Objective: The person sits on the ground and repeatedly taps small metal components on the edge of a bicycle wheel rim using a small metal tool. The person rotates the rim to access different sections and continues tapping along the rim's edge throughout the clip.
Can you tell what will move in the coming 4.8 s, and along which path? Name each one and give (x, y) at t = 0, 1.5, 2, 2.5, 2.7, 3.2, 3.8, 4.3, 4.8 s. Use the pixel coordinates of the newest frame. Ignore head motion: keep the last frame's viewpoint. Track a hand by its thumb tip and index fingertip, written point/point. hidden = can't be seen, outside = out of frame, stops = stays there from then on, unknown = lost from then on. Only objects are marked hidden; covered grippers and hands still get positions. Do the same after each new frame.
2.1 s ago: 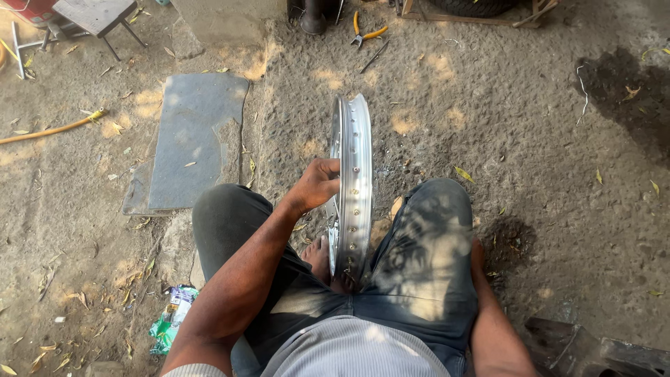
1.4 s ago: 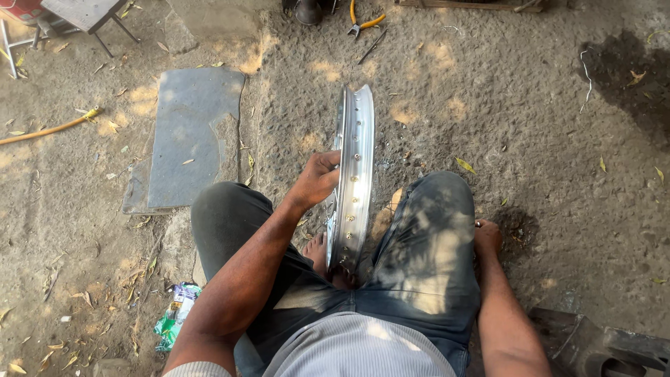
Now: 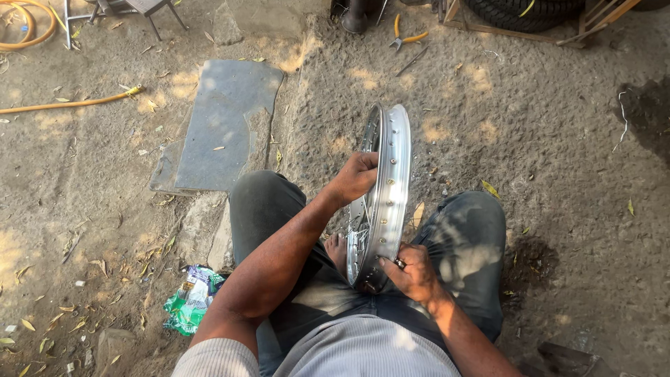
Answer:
left hand: (392, 170)/(394, 176) (389, 164)/(393, 160) (390, 170)/(392, 157) (390, 168)/(393, 161) (391, 170)/(395, 165) (390, 170)/(393, 157) (391, 171)/(393, 158) (394, 167)/(403, 155) (397, 158)/(402, 151)
right hand: (384, 262)/(380, 255) (379, 257)/(375, 251) (377, 261)/(376, 258) (378, 260)/(377, 256) (378, 259)/(377, 260) (378, 260)/(380, 263) (378, 262)/(379, 261) (384, 261)/(383, 254) (391, 249)/(393, 245)

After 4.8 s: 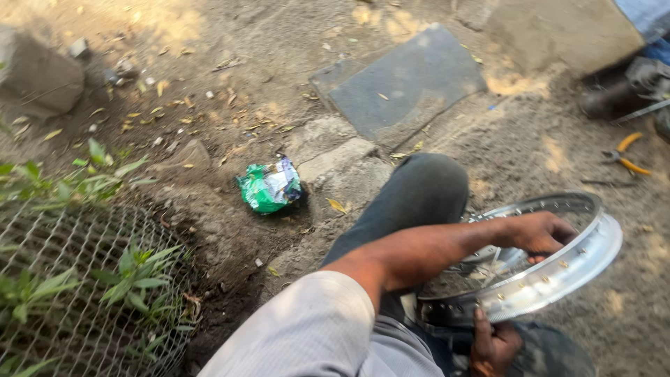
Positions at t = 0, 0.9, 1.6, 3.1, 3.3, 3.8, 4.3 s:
silver spoked wheel rim: (518, 267) (526, 272) (532, 277) stops
small metal tool: (486, 328) (490, 329) (494, 333) (624, 282) (621, 281) (630, 283) (623, 283)
left hand: (571, 254)/(578, 252) (579, 263)/(592, 257) (583, 266)/(587, 265) stops
right hand: (481, 309)/(482, 307) (477, 313)/(476, 308) (476, 315)/(477, 314) (595, 264)/(605, 261) (596, 264)/(602, 263) (604, 266)/(611, 262) (601, 268)/(609, 265)

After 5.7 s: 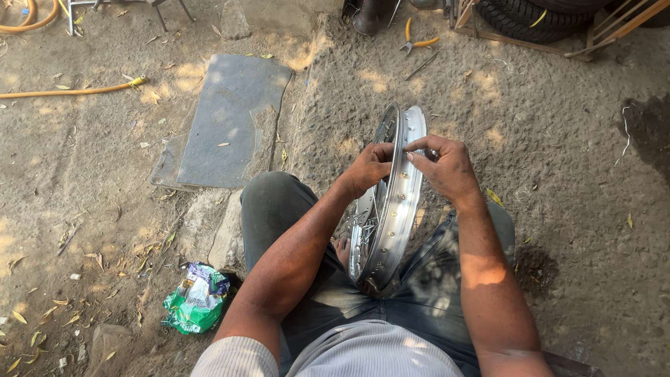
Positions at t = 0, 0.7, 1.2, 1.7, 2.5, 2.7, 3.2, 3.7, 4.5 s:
small metal tool: (430, 154) (429, 151) (428, 150) (429, 151) (570, 204) (548, 231) (512, 240) (456, 253) (414, 257)
left hand: (406, 164)/(411, 158) (406, 164)/(410, 162) (406, 164)/(408, 165) (406, 164)/(408, 165) (401, 161)/(399, 153) (402, 165)/(401, 165) (405, 189)/(407, 186) (409, 173)/(410, 167) (395, 167)/(393, 161)
right hand: (408, 157)/(408, 150) (408, 158)/(410, 150) (406, 159)/(411, 152) (405, 160)/(408, 153) (541, 190)/(546, 189) (526, 219)/(531, 217) (497, 233)/(498, 234) (457, 261)/(443, 237) (396, 241)/(397, 253)

